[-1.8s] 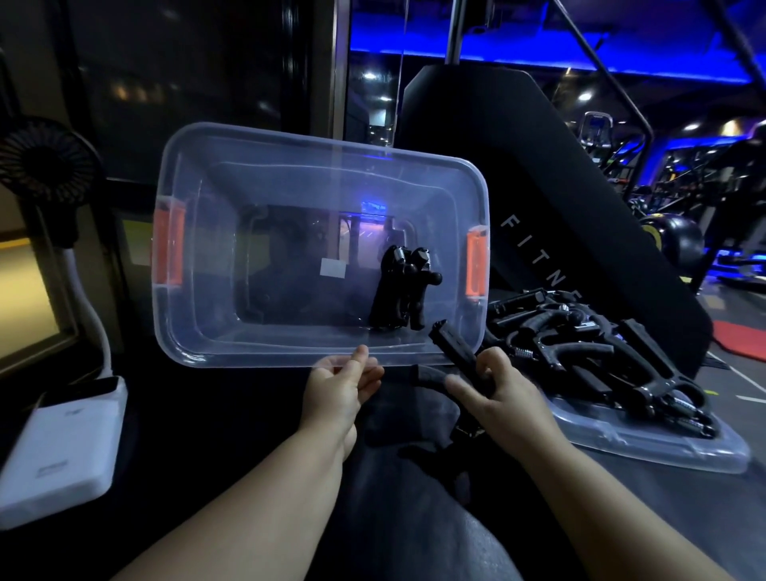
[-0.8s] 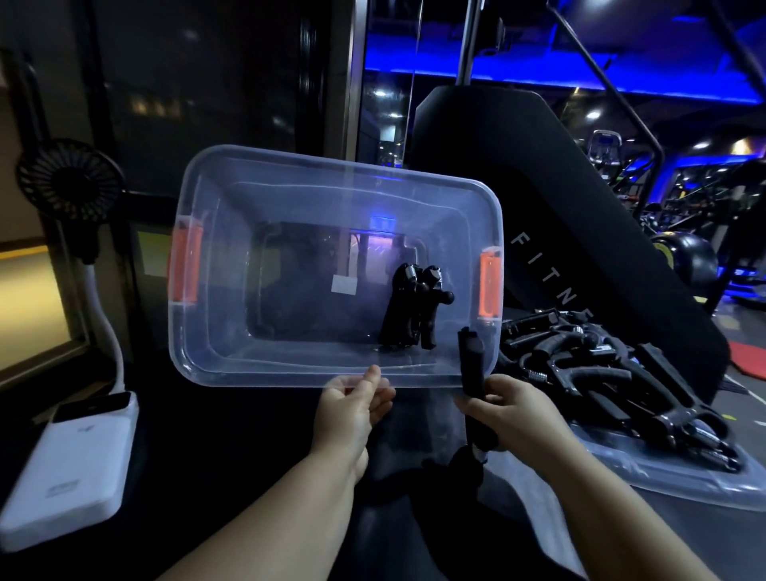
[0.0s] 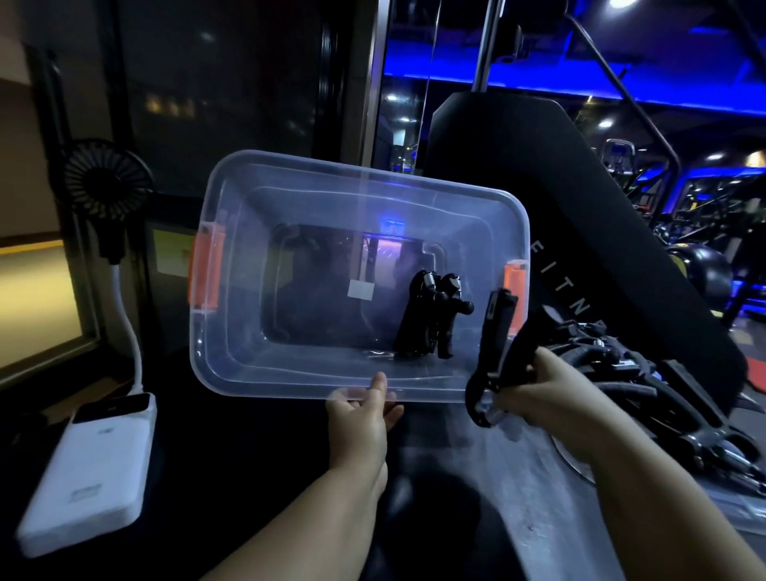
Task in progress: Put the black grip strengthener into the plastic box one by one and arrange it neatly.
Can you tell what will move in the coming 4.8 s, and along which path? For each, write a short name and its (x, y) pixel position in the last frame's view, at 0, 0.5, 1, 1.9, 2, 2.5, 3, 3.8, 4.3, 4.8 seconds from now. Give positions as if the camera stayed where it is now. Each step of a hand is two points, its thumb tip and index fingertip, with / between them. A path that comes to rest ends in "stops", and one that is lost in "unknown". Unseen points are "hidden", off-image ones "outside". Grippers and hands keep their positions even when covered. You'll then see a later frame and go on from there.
black grip strengthener: (503, 359) (428, 314) (411, 316) stops
left hand: (377, 373)/(370, 386) (335, 370)/(363, 382) (342, 374)/(370, 387) (339, 376)/(364, 384) (338, 372)/(365, 383) (344, 376)/(371, 386) (338, 367)/(375, 388) (344, 366)/(368, 377) (366, 366)/(388, 385) (368, 365)/(388, 389)
right hand: (501, 405)/(496, 380) (423, 327)/(454, 283) (431, 347)/(433, 320) (393, 337)/(395, 287) (391, 334)/(390, 295) (388, 330)/(387, 313) (389, 330)/(390, 312) (406, 319)/(416, 304) (528, 375)/(538, 353) (557, 395)/(580, 373)

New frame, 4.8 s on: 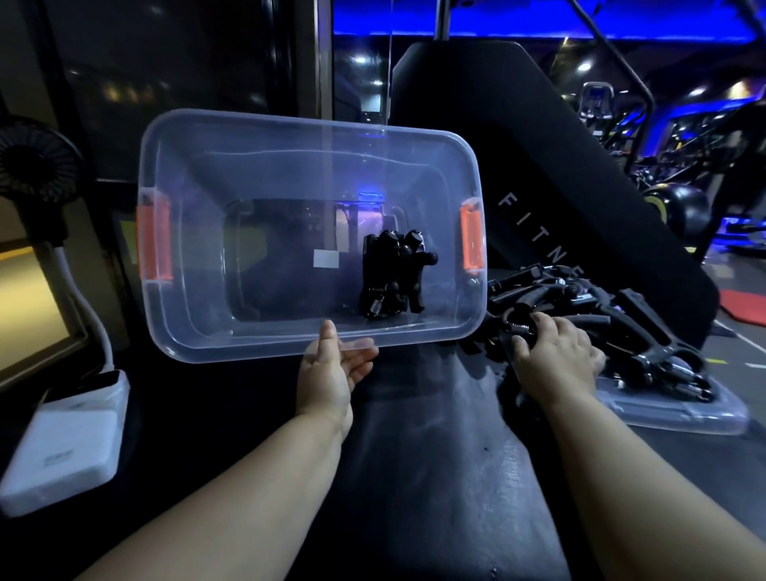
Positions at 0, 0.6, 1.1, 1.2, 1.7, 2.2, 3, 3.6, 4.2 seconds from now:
black grip strengthener: hidden hidden hidden hidden (523, 326) (515, 345) (514, 351) (514, 353) (510, 346)
right hand: (518, 333)/(540, 310) (513, 326)/(540, 302) (511, 306)/(517, 296) (512, 304)/(514, 299) (519, 309)/(527, 312) (527, 343)/(539, 344) (514, 336)/(553, 316) (513, 323)/(542, 314) (518, 326)/(526, 310)

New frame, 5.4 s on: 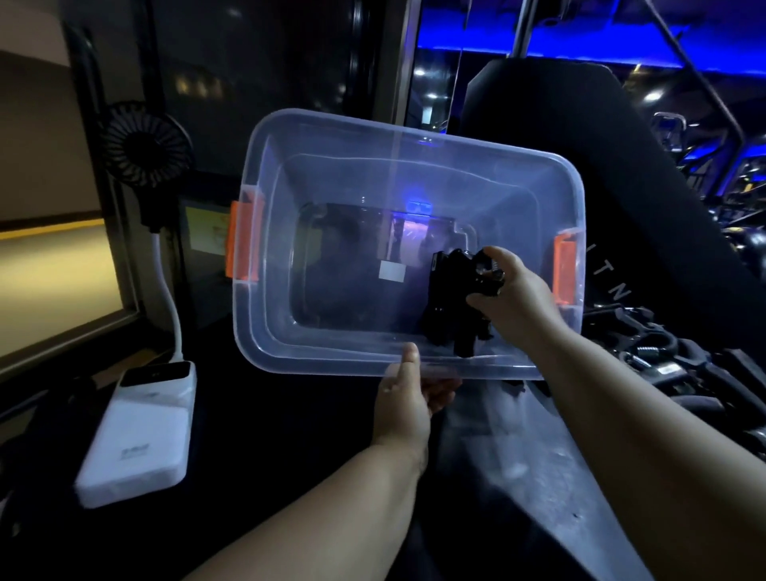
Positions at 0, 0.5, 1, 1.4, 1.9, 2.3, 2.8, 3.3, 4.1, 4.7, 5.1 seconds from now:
clear plastic box with orange latches: (408, 252) (411, 252) (411, 251) (412, 252) (413, 251) (412, 252) (406, 247) (399, 248) (399, 253) (394, 250) (369, 251)
black grip strengthener: (469, 300) (419, 293) (415, 289) (416, 288) (414, 287) (416, 288) (430, 290) stops
left hand: (409, 345)/(433, 354) (410, 345)/(434, 367) (409, 345)/(430, 372) (408, 345)/(430, 371) (408, 340)/(429, 363) (414, 340)/(430, 367) (409, 334)/(429, 356) (429, 339)/(447, 364) (434, 354)/(435, 357) (428, 350)/(434, 350) (415, 347)/(432, 350)
right hand: (474, 291)/(483, 245) (429, 294)/(426, 252) (424, 284)/(436, 254) (431, 280)/(443, 261) (421, 283)/(406, 263) (416, 291)/(412, 274) (437, 284)/(440, 258) (598, 350)/(592, 334) (608, 363)/(598, 354) (541, 329)/(530, 328) (524, 323)/(512, 322)

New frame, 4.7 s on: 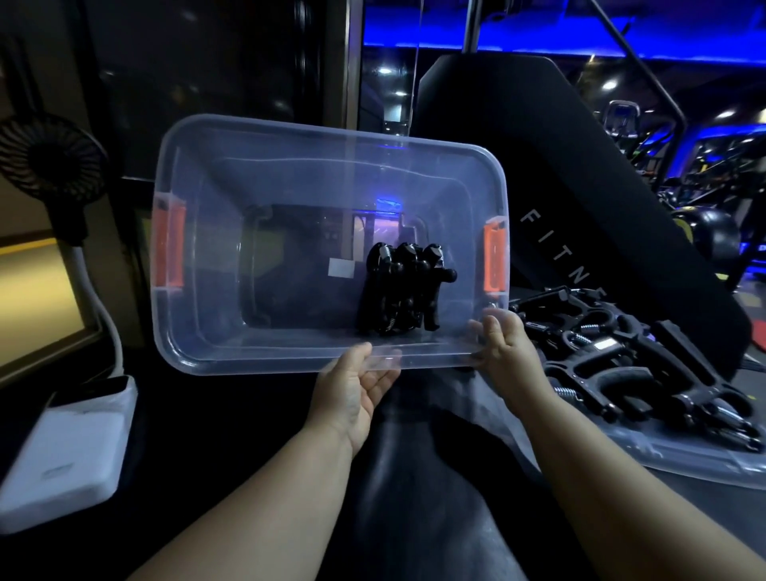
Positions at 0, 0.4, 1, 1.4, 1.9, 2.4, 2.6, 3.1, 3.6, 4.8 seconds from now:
clear plastic box with orange latches: (333, 248) (308, 250) stops
black grip strengthener: hidden hidden (503, 338) (506, 343) (507, 340) (514, 340) (531, 318) (521, 281) (496, 299) (398, 277)
right hand: (481, 315)/(473, 315) (468, 310)/(456, 310) (511, 311)/(510, 327) (485, 340)/(507, 338) (500, 342)/(521, 346) (527, 337)/(533, 319) (555, 326)/(549, 321) (544, 292)/(543, 267) (516, 334)/(504, 290) (406, 264)/(426, 279)

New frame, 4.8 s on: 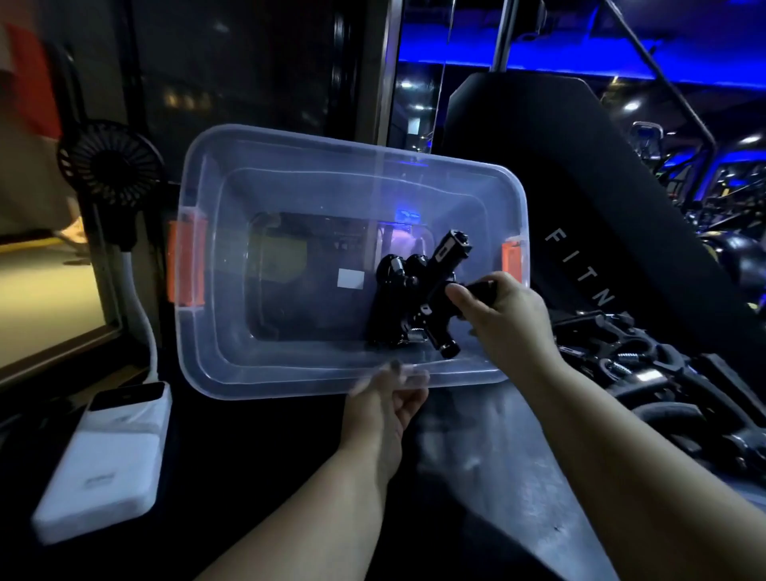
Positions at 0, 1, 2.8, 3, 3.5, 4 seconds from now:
black grip strengthener: (440, 297) (383, 302) (372, 303) stops
left hand: (401, 366)/(411, 368) (363, 347)/(377, 363) (357, 348)/(375, 362) (358, 343)/(374, 355) (385, 353)/(393, 359) (382, 358)/(389, 355)
right hand: (449, 284)/(467, 300) (375, 274)/(390, 269) (357, 304)/(366, 257) (385, 292)/(401, 258) (547, 309)/(538, 309) (566, 332)/(557, 341)

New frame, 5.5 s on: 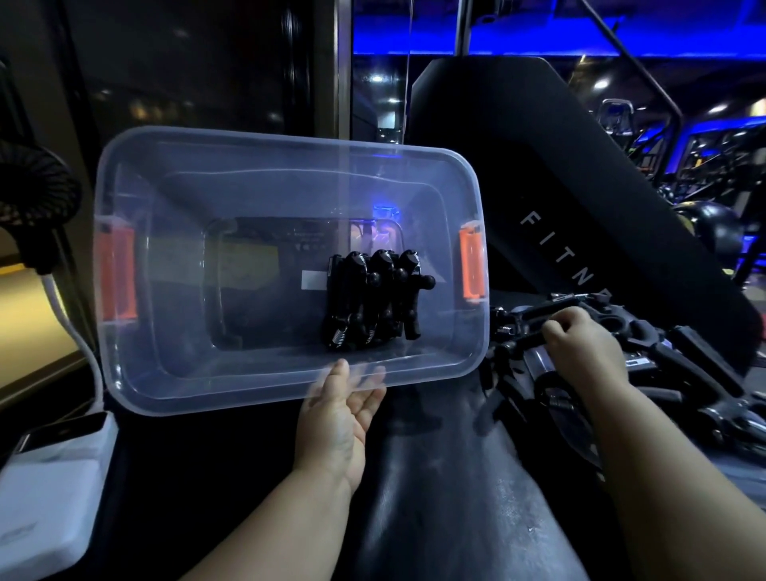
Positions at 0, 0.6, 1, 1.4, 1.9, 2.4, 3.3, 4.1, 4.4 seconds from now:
clear plastic box with orange latches: (294, 268) (294, 269) (292, 266) (291, 267) (291, 266) (291, 268) (294, 267) (311, 279) (312, 277)
black grip strengthener: (545, 374) (545, 362) (554, 374) (537, 404) (507, 398) (507, 403) (525, 436) (459, 413) (385, 342)
left hand: (345, 361)/(349, 355) (345, 361)/(347, 358) (345, 360)/(351, 359) (345, 362)/(349, 362) (343, 360)/(350, 362) (344, 362)/(349, 362) (341, 359)/(337, 368) (280, 379)/(279, 399) (242, 381)/(258, 395)
right hand: (552, 322)/(549, 321) (543, 321)/(550, 331) (549, 334)/(565, 328) (514, 353)/(537, 352) (517, 401)/(528, 374) (509, 375)/(529, 376) (487, 399)/(503, 380) (438, 371)/(460, 361) (378, 311)/(401, 304)

